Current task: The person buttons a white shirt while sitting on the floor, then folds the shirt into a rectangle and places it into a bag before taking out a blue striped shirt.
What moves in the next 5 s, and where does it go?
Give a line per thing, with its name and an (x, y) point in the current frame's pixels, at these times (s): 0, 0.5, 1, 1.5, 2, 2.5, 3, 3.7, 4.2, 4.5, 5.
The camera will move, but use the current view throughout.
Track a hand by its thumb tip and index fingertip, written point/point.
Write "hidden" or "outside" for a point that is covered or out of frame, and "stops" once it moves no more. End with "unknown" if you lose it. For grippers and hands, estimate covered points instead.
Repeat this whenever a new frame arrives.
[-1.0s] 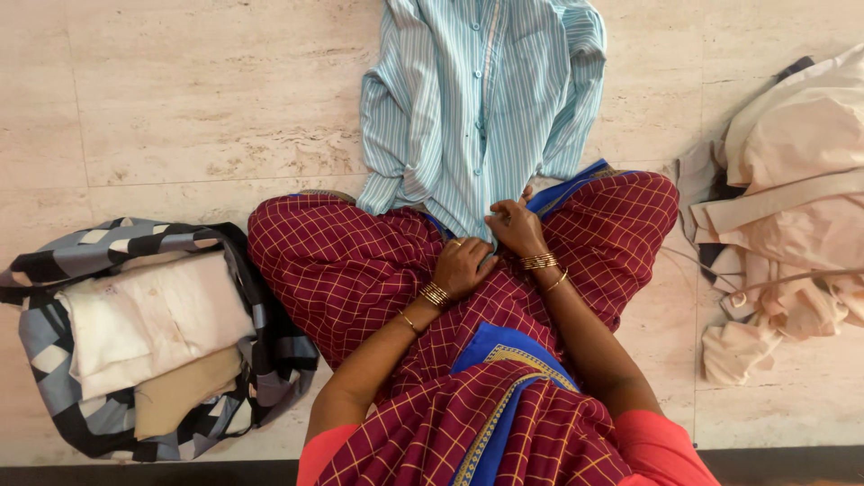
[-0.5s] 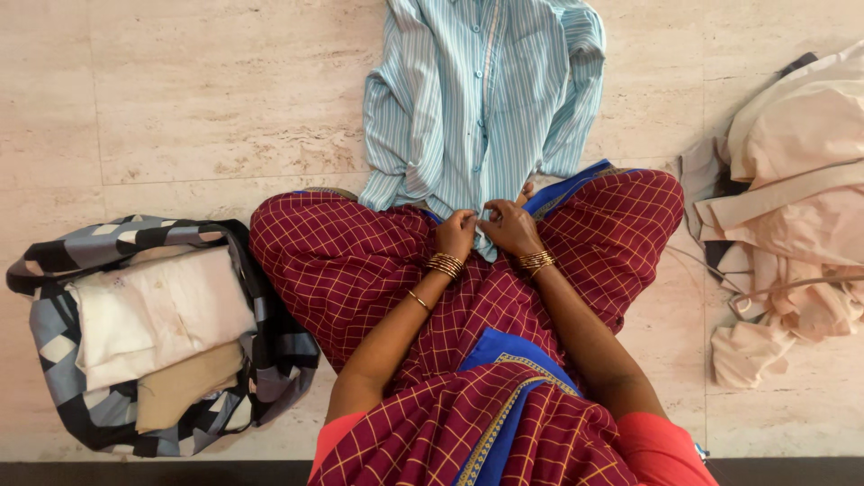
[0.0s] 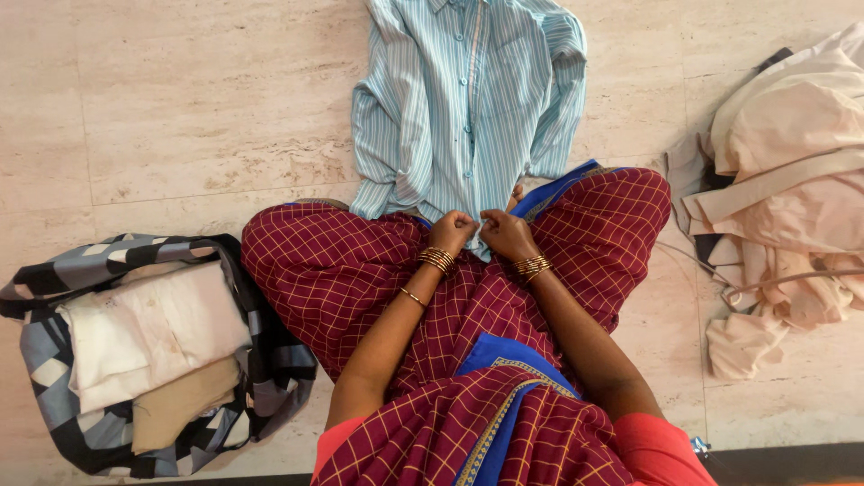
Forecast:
left hand: (477, 224)/(468, 222) (469, 224)/(465, 222) (460, 220)/(458, 220) (473, 215)/(470, 213) (480, 211)/(478, 208) (478, 214)/(477, 211) (476, 215)/(477, 216) (475, 212)/(471, 208) (483, 224)/(474, 214) (479, 221)/(473, 220) (471, 176)/(466, 171)
right hand: (483, 230)/(485, 212) (481, 213)/(483, 210) (472, 214)/(484, 204) (495, 211)/(500, 203) (492, 212)/(497, 202) (489, 215)/(492, 205) (484, 219)/(488, 214) (485, 218)/(485, 216) (487, 178)/(491, 175) stops

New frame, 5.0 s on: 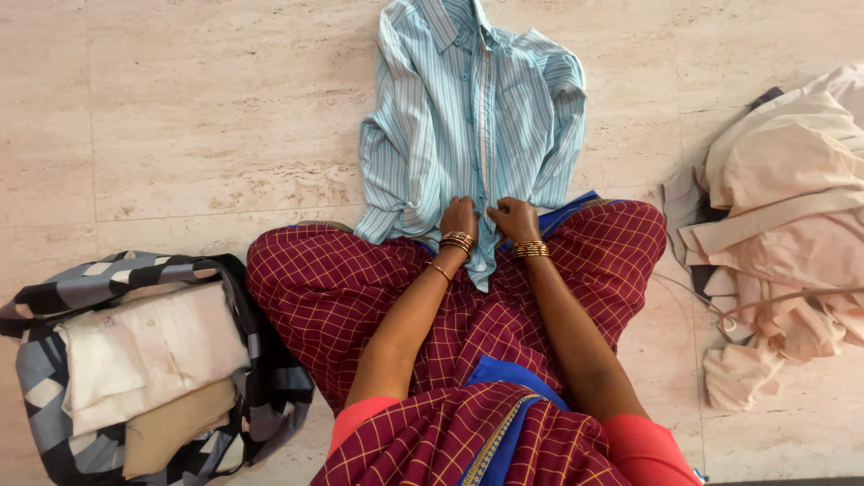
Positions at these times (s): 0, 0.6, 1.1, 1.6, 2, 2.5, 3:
left hand: (476, 211)/(471, 206) (480, 214)/(478, 216) (475, 211)/(475, 213) (477, 208)/(474, 213) (476, 207)/(473, 206) (473, 209)/(465, 207) (490, 235)/(471, 218)
right hand: (490, 211)/(497, 212) (488, 217)/(497, 212) (485, 214)/(489, 211) (483, 215)/(488, 211) (483, 216)/(485, 213) (484, 215)/(487, 212) (495, 183)/(500, 177)

